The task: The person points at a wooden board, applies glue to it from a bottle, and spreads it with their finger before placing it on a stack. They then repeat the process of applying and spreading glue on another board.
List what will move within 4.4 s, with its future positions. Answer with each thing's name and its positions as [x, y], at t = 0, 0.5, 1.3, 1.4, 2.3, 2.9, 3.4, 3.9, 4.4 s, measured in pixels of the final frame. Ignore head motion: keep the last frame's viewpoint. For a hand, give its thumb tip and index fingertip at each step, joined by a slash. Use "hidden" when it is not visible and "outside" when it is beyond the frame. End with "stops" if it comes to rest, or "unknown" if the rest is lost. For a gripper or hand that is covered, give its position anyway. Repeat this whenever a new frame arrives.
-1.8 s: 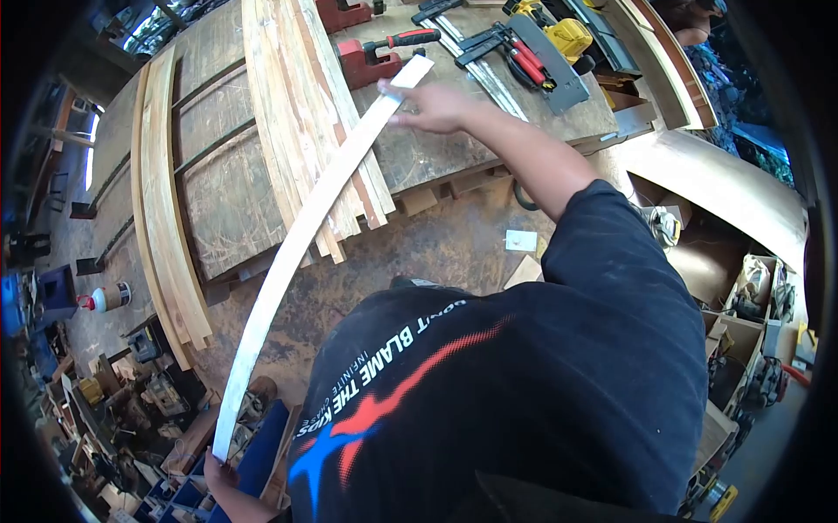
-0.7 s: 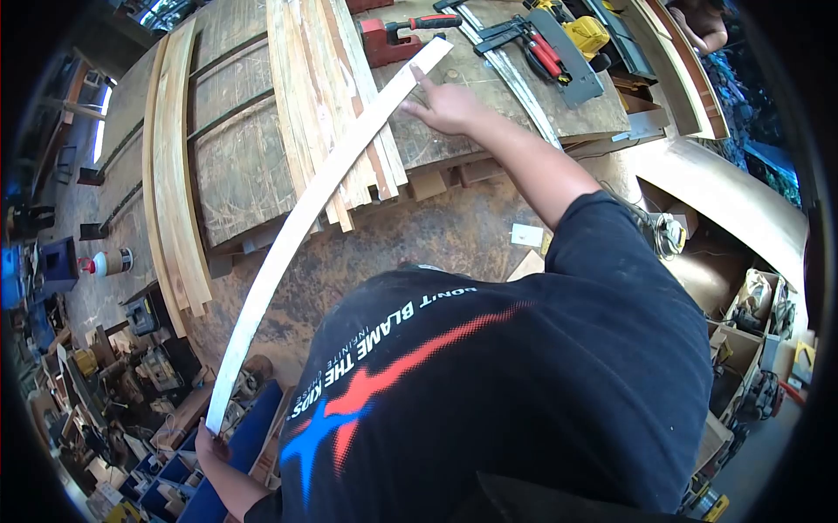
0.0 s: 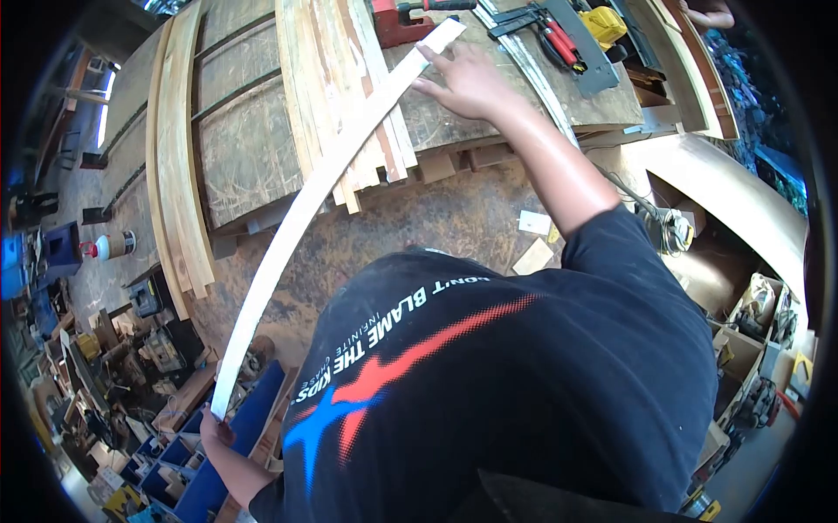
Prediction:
long pale wooden board: [310, 199] [313, 198] [312, 204] [311, 206] [316, 203] [256, 219] [197, 175] [234, 106] [282, 86]
small white spreader card: hidden [398, 75] [385, 91] [391, 86] [453, 50] hidden hidden [452, 23] [577, 80]
left hand: [206, 402]/[221, 410] [208, 405]/[223, 414] [212, 404]/[230, 416] [214, 405]/[230, 414] [219, 407]/[237, 416] [228, 422]/[238, 418] [227, 395]/[240, 378] [275, 250]/[269, 225] [313, 214]/[302, 193]
right hand: [416, 82]/[422, 47] [385, 116]/[386, 70] [362, 126]/[377, 84] [341, 181]/[337, 128] [404, 56]/[428, 48] outside outside [442, 31]/[460, 15] [574, 82]/[574, 72]

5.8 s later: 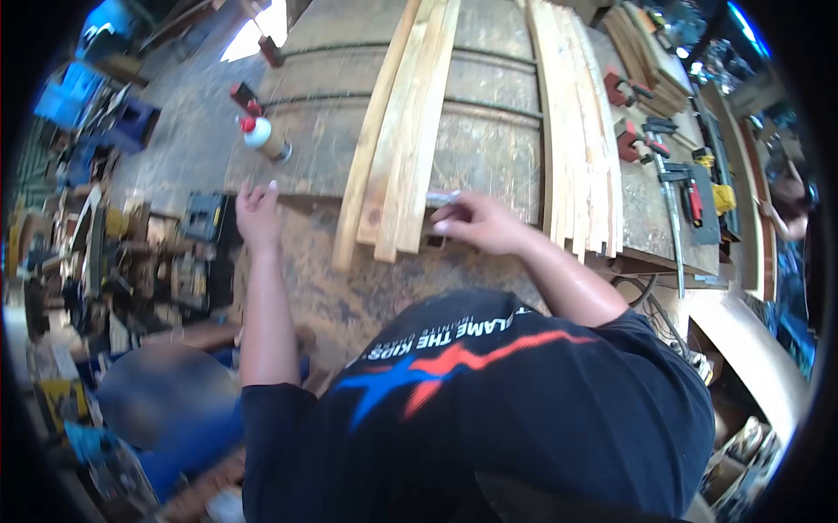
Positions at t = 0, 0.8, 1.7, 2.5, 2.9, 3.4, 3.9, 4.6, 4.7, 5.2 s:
glue bottle with red cap: [266, 139] [368, 97] [564, 100] [607, 184] [600, 135] outside outside outside stops
small white spreader card: [441, 199] [418, 137] hidden hidden hidden hidden hidden hidden hidden hidden
left hand: [272, 183]/[248, 182] [330, 96]/[327, 84] [437, 125]/[408, 85] [404, 115]/[395, 82] [426, 89]/[433, 72] [391, 82]/[404, 69] [400, 81]/[406, 69] [400, 83]/[406, 71] unknown
right hand: [439, 228]/[432, 199] [428, 134]/[411, 129] [554, 83]/[597, 67] [589, 173]/[622, 155] [583, 124]/[612, 108] outside outside outside stops

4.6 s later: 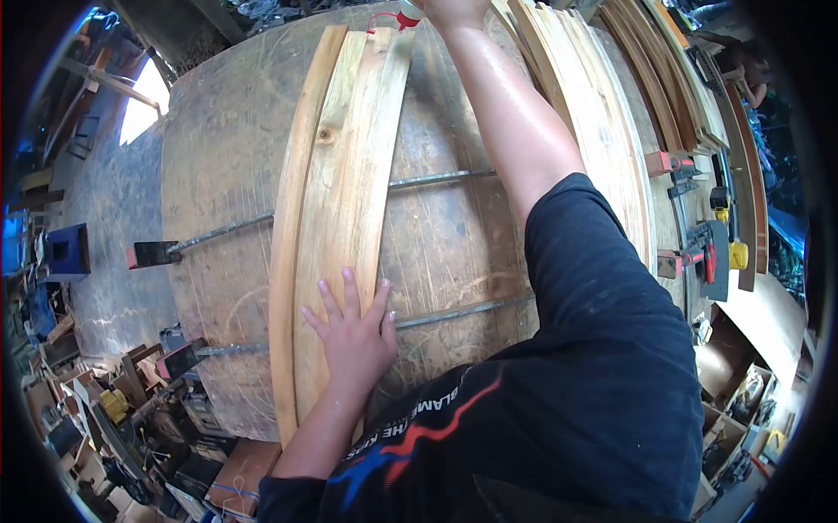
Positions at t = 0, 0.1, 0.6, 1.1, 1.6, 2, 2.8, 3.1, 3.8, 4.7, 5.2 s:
glue bottle with red cap: [412, 9] [412, 10] [407, 24] [401, 36] [397, 52] [392, 78] [378, 174] [364, 218] [352, 345] [350, 472] [350, 492]
right hand: outside outside outside outside [394, 0]/outside [382, 24]/outside [359, 144]/[386, 111] [336, 216]/[363, 169] [322, 412]/[339, 376] outside/[339, 521] outside

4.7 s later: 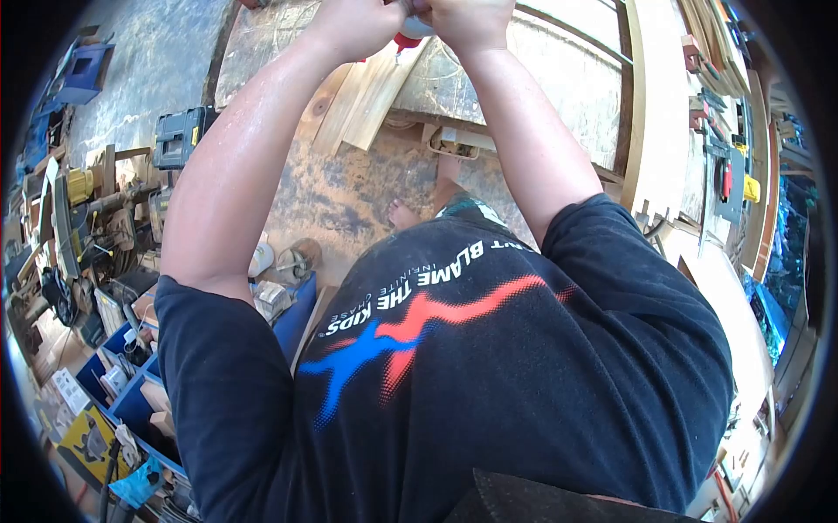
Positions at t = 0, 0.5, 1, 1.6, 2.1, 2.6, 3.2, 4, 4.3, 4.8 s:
long pale wooden board: [390, 85] [390, 85] [390, 85] [390, 85] [390, 85] [390, 85] [390, 85] [390, 85] outside [439, 1]
glue bottle with red cap: [414, 25] [380, 81] [334, 44] [244, 39] [253, 29] [271, 2] outside [263, 1] stops
left hand: outside [369, 58]/[373, 49] [356, 87]/[329, 30] [235, 37]/[231, 34] [265, 3]/outside outside outside [303, 150]/[269, 159] [292, 158]/[307, 179] [324, 169]/[341, 172]
right hand: outside [358, 36]/[387, 8] [368, 50]/[341, 2] outside outside outside outside outside outside outside

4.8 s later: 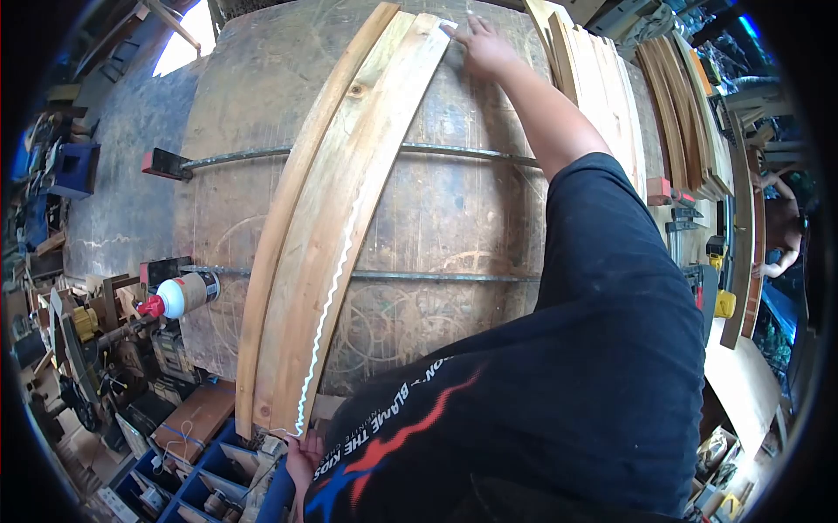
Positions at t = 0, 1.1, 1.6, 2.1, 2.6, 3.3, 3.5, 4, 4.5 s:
small white spreader card: [446, 29] [445, 42] [440, 50] [435, 58] [430, 67] [440, 51] [443, 46] [450, 35] [420, 85]
right hand: [473, 54]/[437, 29] [475, 58]/[448, 37] [466, 79]/[429, 68] [463, 81]/[429, 69] [467, 85]/[419, 74] unknown

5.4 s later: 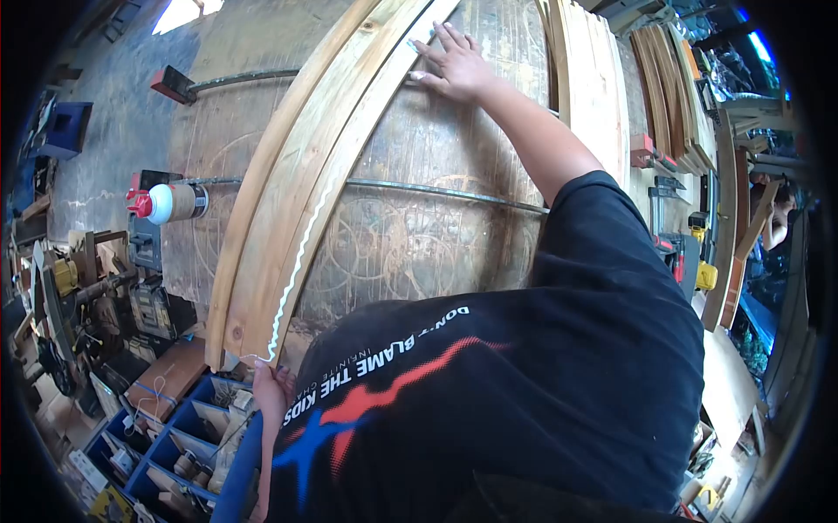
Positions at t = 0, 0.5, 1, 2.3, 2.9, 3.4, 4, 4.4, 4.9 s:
long pale wooden board: [343, 154] [334, 180] [323, 204] [281, 307] [275, 316] [278, 306] [261, 325] [254, 319] [256, 331]
small white spreader card: [427, 47] [377, 88] [338, 155] [282, 301] [265, 355] [258, 356] [235, 375] [262, 364] hidden
left hand: [254, 360]/[267, 358] [257, 360]/[269, 356] [259, 359]/[273, 354] [264, 382]/[276, 353] [229, 380]/[278, 356] [233, 376]/[276, 351] [217, 382]/[251, 352] [216, 383]/[252, 351] [215, 389]/[247, 359]
right hand: [414, 77]/[414, 39] [379, 136]/[362, 96] [343, 200]/[324, 161] [289, 326]/[274, 295] [277, 386]/[261, 357] [265, 376]/[254, 345] [251, 395]/[230, 365] [258, 368]/[230, 333] [254, 421]/[228, 383]

